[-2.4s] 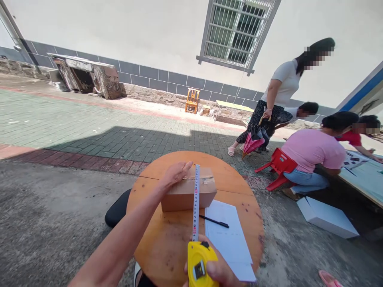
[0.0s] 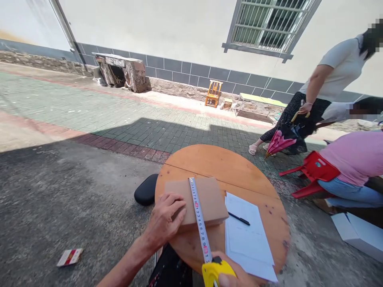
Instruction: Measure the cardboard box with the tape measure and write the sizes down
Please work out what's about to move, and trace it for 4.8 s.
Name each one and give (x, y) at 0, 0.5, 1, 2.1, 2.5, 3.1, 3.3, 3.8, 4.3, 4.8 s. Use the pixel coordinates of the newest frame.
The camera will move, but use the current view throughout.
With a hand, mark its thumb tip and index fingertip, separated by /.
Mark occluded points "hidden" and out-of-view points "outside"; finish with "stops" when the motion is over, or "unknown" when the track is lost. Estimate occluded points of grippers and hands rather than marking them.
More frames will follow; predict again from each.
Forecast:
brown cardboard box: (196, 203) (196, 203) (196, 202) (201, 206) (194, 204) (195, 202) (194, 199) (189, 179) stops
yellow tape measure: (218, 273) (216, 281) (218, 285) outside (238, 241) (196, 172) stops
left hand: (183, 208)/(187, 207) (183, 207)/(187, 206) (183, 206)/(187, 203) (196, 252)/(201, 238) (172, 214)/(162, 199) (175, 216)/(163, 201) (173, 212)/(166, 200) (172, 186)/(166, 177) (235, 278)/(242, 255) (229, 267)/(238, 251)
right hand: (222, 278)/(203, 264) (222, 285)/(202, 268) outside/(202, 265) outside/(223, 273) (234, 258)/(233, 219) (216, 204)/(218, 186) (220, 210)/(222, 198) (232, 206)/(228, 199) (262, 227)/(258, 219) (261, 236)/(259, 225)

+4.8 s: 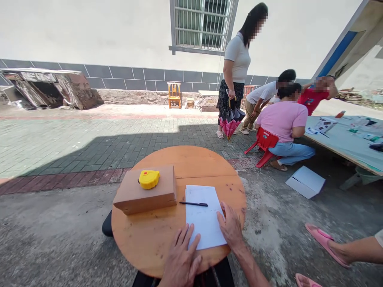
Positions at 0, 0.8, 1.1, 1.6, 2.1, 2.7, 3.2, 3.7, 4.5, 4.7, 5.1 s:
black pen: (194, 203) (194, 203) (191, 202) (211, 207) (229, 214) (231, 220) (216, 196) (201, 185) stops
left hand: (195, 255)/(200, 236) (193, 253)/(199, 236) (194, 254)/(199, 236) (194, 252)/(199, 235) (194, 250)/(199, 235) (194, 253)/(199, 236) (195, 236)/(199, 228) (193, 209)/(197, 207) stops
right hand: (219, 213)/(217, 204) (222, 209)/(218, 207) (201, 204)/(197, 201) (216, 214)/(213, 211) (231, 218)/(231, 216) (232, 219)/(230, 220) (213, 197)/(210, 198) (198, 189)/(198, 192) stops

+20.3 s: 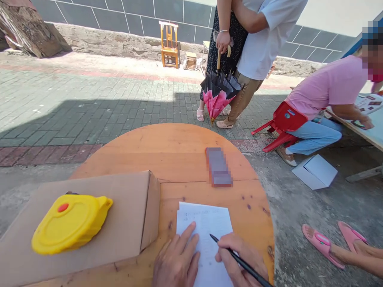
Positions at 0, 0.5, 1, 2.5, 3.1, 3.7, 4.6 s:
black pen: hidden (239, 239) (225, 230) (267, 199) (225, 231) (221, 229) (221, 230)

